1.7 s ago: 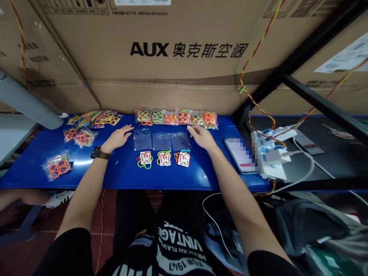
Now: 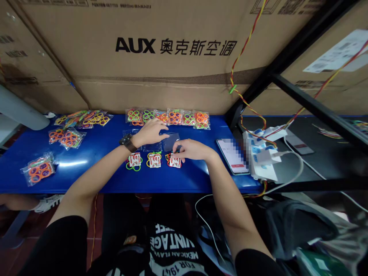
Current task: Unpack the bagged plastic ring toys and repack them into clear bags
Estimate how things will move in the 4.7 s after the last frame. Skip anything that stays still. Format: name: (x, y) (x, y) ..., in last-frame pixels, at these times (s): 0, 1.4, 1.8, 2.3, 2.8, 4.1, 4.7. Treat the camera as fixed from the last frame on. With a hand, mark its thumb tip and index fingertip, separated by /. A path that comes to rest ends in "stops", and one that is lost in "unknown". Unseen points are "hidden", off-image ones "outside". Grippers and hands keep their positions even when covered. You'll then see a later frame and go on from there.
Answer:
clear plastic bag: (171, 141) (158, 145) (162, 144) (162, 144) (160, 142) (161, 147) (158, 142)
red and white card: (175, 160) (156, 140) (163, 132) (161, 132) (171, 127) (165, 139) (158, 146)
left hand: (168, 136)/(169, 132) (146, 133)/(145, 134) (149, 135)/(149, 126) (157, 143)/(152, 134) (154, 140)/(150, 137) (156, 143)/(156, 143) (155, 139)/(154, 136)
right hand: (171, 157)/(174, 155) (157, 138)/(157, 139) (164, 128)/(164, 129) (164, 129)/(163, 130) (176, 125)/(174, 126) (165, 134)/(160, 133) (169, 126)/(170, 120)

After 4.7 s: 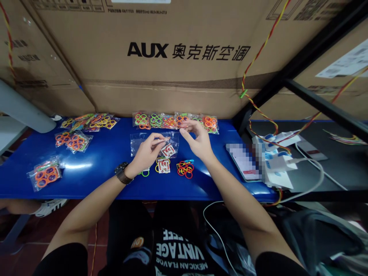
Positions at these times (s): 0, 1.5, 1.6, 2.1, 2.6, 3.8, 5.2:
clear plastic bag: (169, 146) (189, 151) stops
clear plastic bag: hidden (161, 145) (161, 145) (157, 137) (156, 140) (162, 149) (162, 151)
red and white card: (168, 151) (188, 150) stops
red and white card: (164, 166) (164, 166) (163, 165) (164, 165) (164, 170) (165, 138) (163, 145)
left hand: (165, 144)/(164, 140) (155, 142)/(157, 138) (156, 140)/(157, 140) (148, 128)/(148, 128) (149, 127)/(151, 129) (159, 137)/(164, 140) (158, 138)/(164, 139)
right hand: (181, 130)/(181, 124) (163, 167)/(164, 159) (163, 169)/(163, 161) (161, 172)/(160, 162) (161, 175)/(167, 170) (175, 141)/(166, 136) (169, 144)/(162, 140)

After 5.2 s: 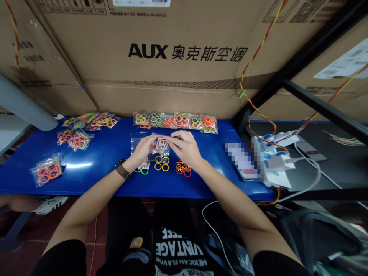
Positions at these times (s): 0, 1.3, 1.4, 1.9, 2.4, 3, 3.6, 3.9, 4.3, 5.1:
clear plastic bag: (162, 149) (161, 150) (161, 150) (160, 151) (159, 150) (174, 129) (174, 138) (173, 137) (170, 142) (160, 143)
red and white card: (162, 143) (166, 137) (165, 138) (159, 151) (159, 153) (174, 132) (174, 138) (173, 138) (170, 145) (165, 145)
left hand: (158, 136)/(164, 137) (159, 133)/(162, 137) (158, 133)/(163, 137) (158, 132)/(165, 137) (153, 128)/(161, 131) (164, 138)/(164, 139) (166, 141)/(168, 143) (165, 141)/(167, 140) (129, 116)/(131, 117) (136, 139)/(137, 135)
right hand: (168, 142)/(162, 138) (172, 136)/(168, 134) (172, 136)/(168, 134) (165, 145)/(161, 142) (167, 139)/(168, 139) (191, 121)/(187, 126) (186, 124)/(183, 126) (187, 123)/(185, 126) (177, 129)/(176, 130) (153, 154)/(149, 151)

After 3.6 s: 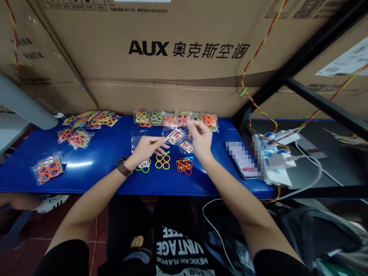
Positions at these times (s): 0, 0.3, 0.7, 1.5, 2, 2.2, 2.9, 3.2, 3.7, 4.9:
clear plastic bag: (175, 136) (174, 135) (172, 140) (167, 139) stops
clear plastic bag: (137, 139) (137, 139) (137, 139) (137, 139) (137, 139) (137, 144) (149, 145) (150, 146) (149, 148) (155, 146)
red and white card: (175, 136) (174, 136) (170, 143) (166, 143) stops
red and white card: (144, 163) (144, 163) (144, 163) (144, 163) (144, 161) (148, 159) (158, 135) (159, 135) (155, 142) (156, 145)
left hand: (166, 139)/(169, 141) (165, 139)/(168, 138) (130, 115)/(131, 116) (136, 138)/(138, 134) (139, 136)/(138, 135) (139, 135)/(140, 133) (156, 137)/(161, 134) (154, 135)/(159, 133) (154, 133)/(160, 133) (158, 130)/(165, 133)
right hand: (187, 122)/(184, 125) (188, 121)/(185, 124) (177, 127)/(176, 128) (154, 153)/(149, 149) (144, 163)/(148, 157) (146, 162)/(151, 158) (166, 139)/(157, 135) (168, 136)/(160, 130) (161, 141)/(156, 137) (158, 144)/(160, 142)

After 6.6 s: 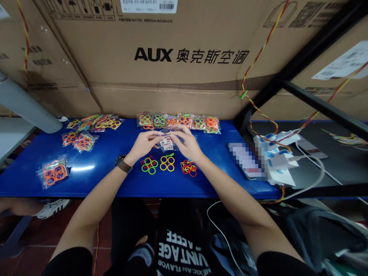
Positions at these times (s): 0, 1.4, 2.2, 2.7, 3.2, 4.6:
clear plastic bag: (166, 143) (151, 137) (148, 142) stops
red and white card: (166, 143) (150, 141) (150, 146) stops
red plastic ring piece: (189, 169) (189, 169) (189, 169) (189, 169) (189, 169) (212, 171)
left hand: (164, 137)/(165, 135) (147, 137)/(148, 130) (171, 156)/(173, 148) (167, 150)/(169, 145) (170, 150)/(173, 148) (185, 138)/(186, 141)
right hand: (171, 136)/(167, 136) (189, 124)/(188, 131) (185, 148)/(190, 149) (190, 149)/(188, 151) (192, 163)/(186, 157) (221, 165)/(214, 158)

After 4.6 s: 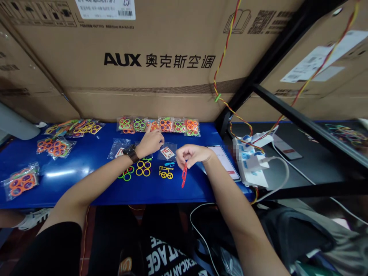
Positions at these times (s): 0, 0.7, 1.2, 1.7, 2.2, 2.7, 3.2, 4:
clear plastic bag: (167, 151) (143, 149) (148, 155) (148, 156) (146, 155) (145, 155) (150, 156) (155, 149)
red and white card: (167, 153) (144, 152) (149, 159) (147, 161) (147, 158) (145, 159) (149, 160) (155, 152)
red plastic ring piece: (184, 176) (166, 159) (155, 140) (154, 141) (153, 142) (151, 146) (151, 145) (158, 138)
left hand: (163, 142)/(164, 145) (140, 136)/(140, 138) (145, 143)/(150, 144) (144, 143)/(148, 144) (145, 141)/(150, 141) (145, 140)/(153, 139) (146, 139)/(153, 138) (154, 151)/(154, 144)
right hand: (188, 170)/(185, 162) (173, 159)/(176, 155) (161, 144)/(166, 143) (160, 144)/(165, 145) (160, 144)/(164, 145) (157, 147)/(160, 147) (157, 147)/(156, 148) (166, 138)/(164, 140)

